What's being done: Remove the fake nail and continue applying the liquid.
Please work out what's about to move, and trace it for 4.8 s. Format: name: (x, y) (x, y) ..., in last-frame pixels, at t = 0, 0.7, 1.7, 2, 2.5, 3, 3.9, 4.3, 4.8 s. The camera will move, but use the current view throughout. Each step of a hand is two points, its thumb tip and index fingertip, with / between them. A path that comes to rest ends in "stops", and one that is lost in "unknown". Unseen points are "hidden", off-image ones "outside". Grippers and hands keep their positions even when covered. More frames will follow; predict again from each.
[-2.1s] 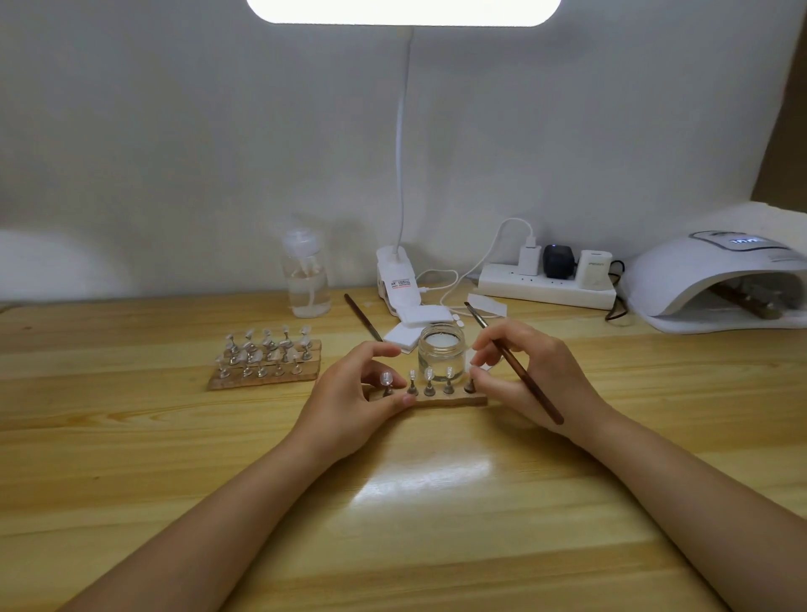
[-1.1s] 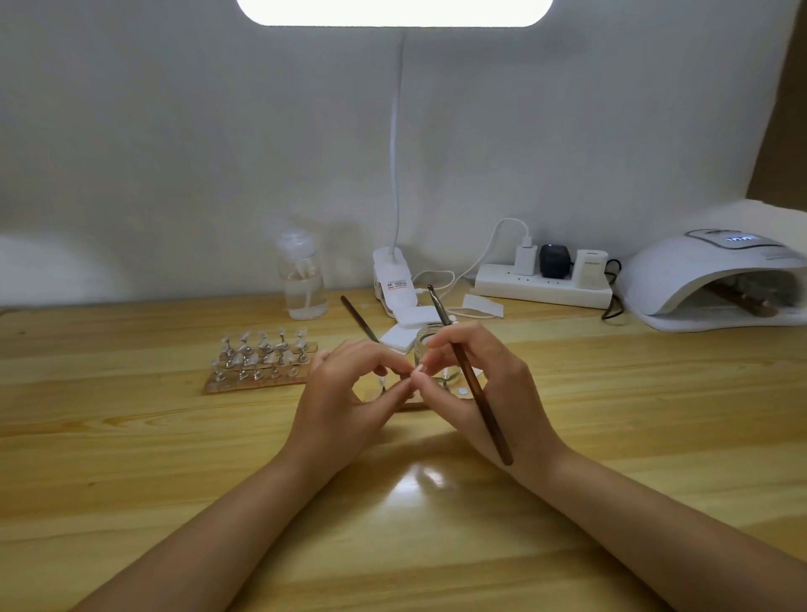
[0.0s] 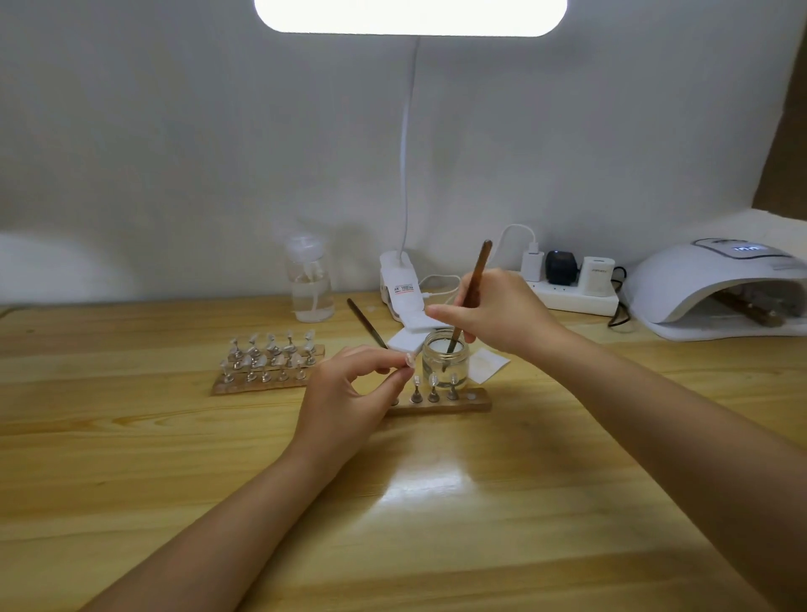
brown-handled nail brush: (469, 299) (521, 284) (546, 293) (508, 330) (504, 365) (519, 365) (504, 368) (511, 363) (515, 365)
right hand: (421, 303)/(448, 324) (482, 270)/(501, 292) (520, 250)/(528, 291) (473, 298)/(456, 308) (466, 318)/(440, 347) (484, 317)/(456, 362) (465, 322)/(442, 359) (475, 318)/(448, 353) (478, 313)/(455, 366)

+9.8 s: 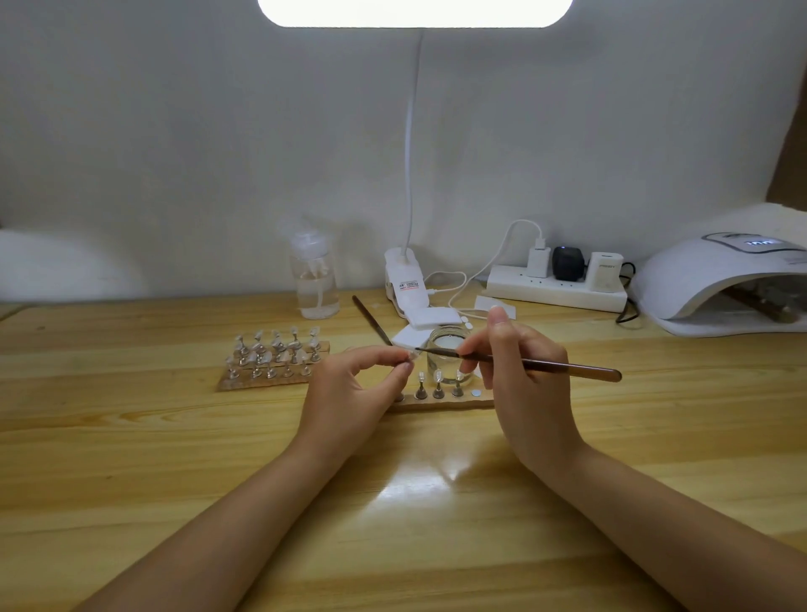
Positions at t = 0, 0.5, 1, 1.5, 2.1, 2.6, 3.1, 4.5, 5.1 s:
right hand: (489, 312)/(455, 350) (486, 310)/(457, 363) (484, 315)/(448, 362) (482, 311)/(450, 359) (488, 317)/(450, 364) (474, 323)/(446, 360) (470, 322)/(445, 357) (504, 310)/(463, 358) (497, 311)/(463, 361)

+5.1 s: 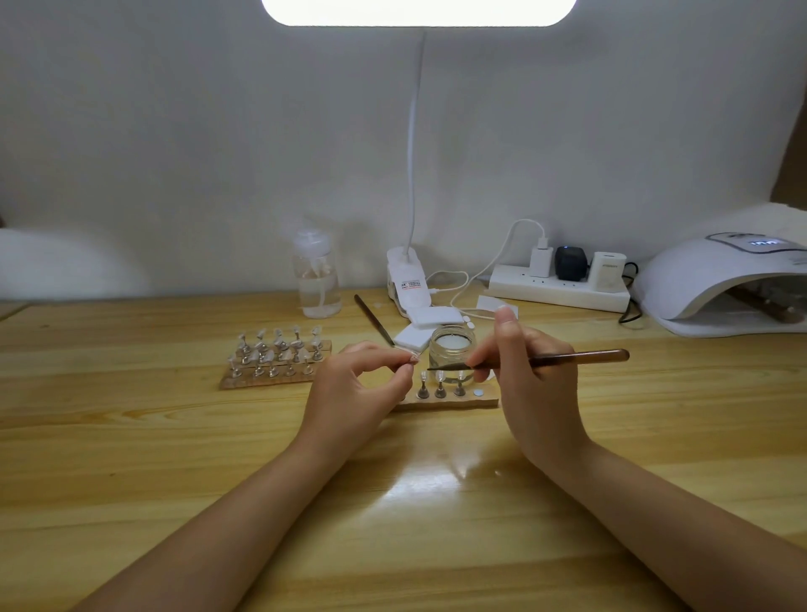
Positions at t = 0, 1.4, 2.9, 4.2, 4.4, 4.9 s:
brown-handled nail brush: (530, 362) (543, 349) (538, 355) (514, 400) (507, 387) (507, 387)
fake nail on small metal stand: (414, 360) (416, 356) (482, 381) (478, 374) (478, 376) (560, 348)
wooden strip holding fake nails: (440, 401) (440, 401) (440, 400) (436, 389) (438, 390) (514, 361)
left hand: (410, 367)/(424, 359) (415, 366)/(420, 348) (430, 397)/(412, 331) (424, 395)/(414, 340) (425, 396)/(415, 342) (495, 371)/(487, 312)
right hand: (500, 310)/(465, 360) (540, 296)/(468, 318) (478, 367)/(490, 347) (502, 370)/(472, 359) (505, 364)/(480, 363) (565, 333)/(555, 341)

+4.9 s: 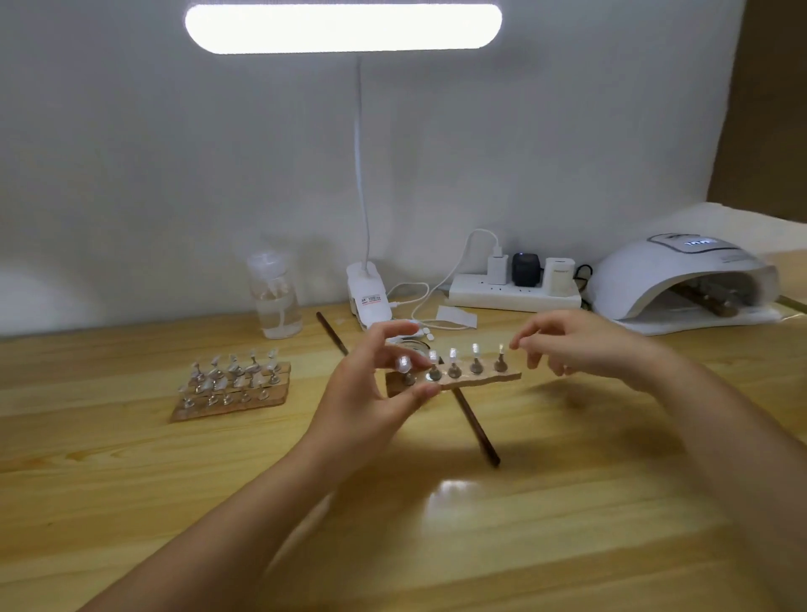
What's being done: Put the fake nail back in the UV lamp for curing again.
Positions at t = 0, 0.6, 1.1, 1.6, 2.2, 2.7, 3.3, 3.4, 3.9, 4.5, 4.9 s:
fake nail on small metal stand: (501, 361) (731, 273) (727, 314) (774, 339) hidden hidden hidden hidden hidden hidden hidden
wooden strip holding fake nails: (454, 377) (686, 294) (675, 328) (721, 338) (702, 317) (686, 312) (680, 306) stops
left hand: (442, 387)/(429, 330) (669, 304)/(642, 246) (654, 330)/(647, 267) (649, 322)/(618, 272) (642, 316)/(618, 282) (642, 315)/(628, 282) (636, 313)/(637, 280) (625, 309)/(647, 280) (661, 241)/(675, 223) (663, 246)/(678, 229) (647, 245)/(670, 193)
right hand: (513, 342)/(504, 351) (751, 272)/(715, 286) (733, 315)/(710, 323) (772, 339)/(777, 329) (729, 314)/(758, 312) (708, 300)/(731, 303) (711, 298)/(719, 304) (701, 295)/(704, 310) (671, 305)/(686, 336) (661, 313)/(684, 339) (651, 308)/(700, 326)

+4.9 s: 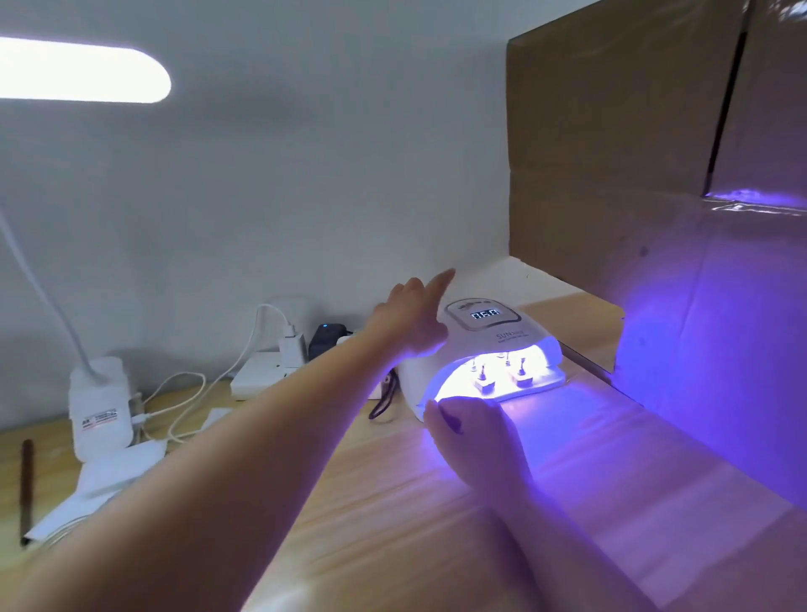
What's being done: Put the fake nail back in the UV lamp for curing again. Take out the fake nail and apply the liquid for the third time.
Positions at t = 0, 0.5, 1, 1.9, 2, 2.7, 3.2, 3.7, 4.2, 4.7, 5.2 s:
brown-handled nail brush: (159, 593) (159, 593) outside outside outside outside outside outside (129, 538) (148, 483) (106, 467)
left hand: (429, 322)/(449, 262) (64, 452)/(132, 417) outside outside outside outside outside outside outside outside outside
right hand: (428, 402)/(464, 431) outside (185, 575)/(157, 584) outside outside outside outside outside (49, 501)/(34, 542) (16, 464)/(64, 502) outside/(54, 516)

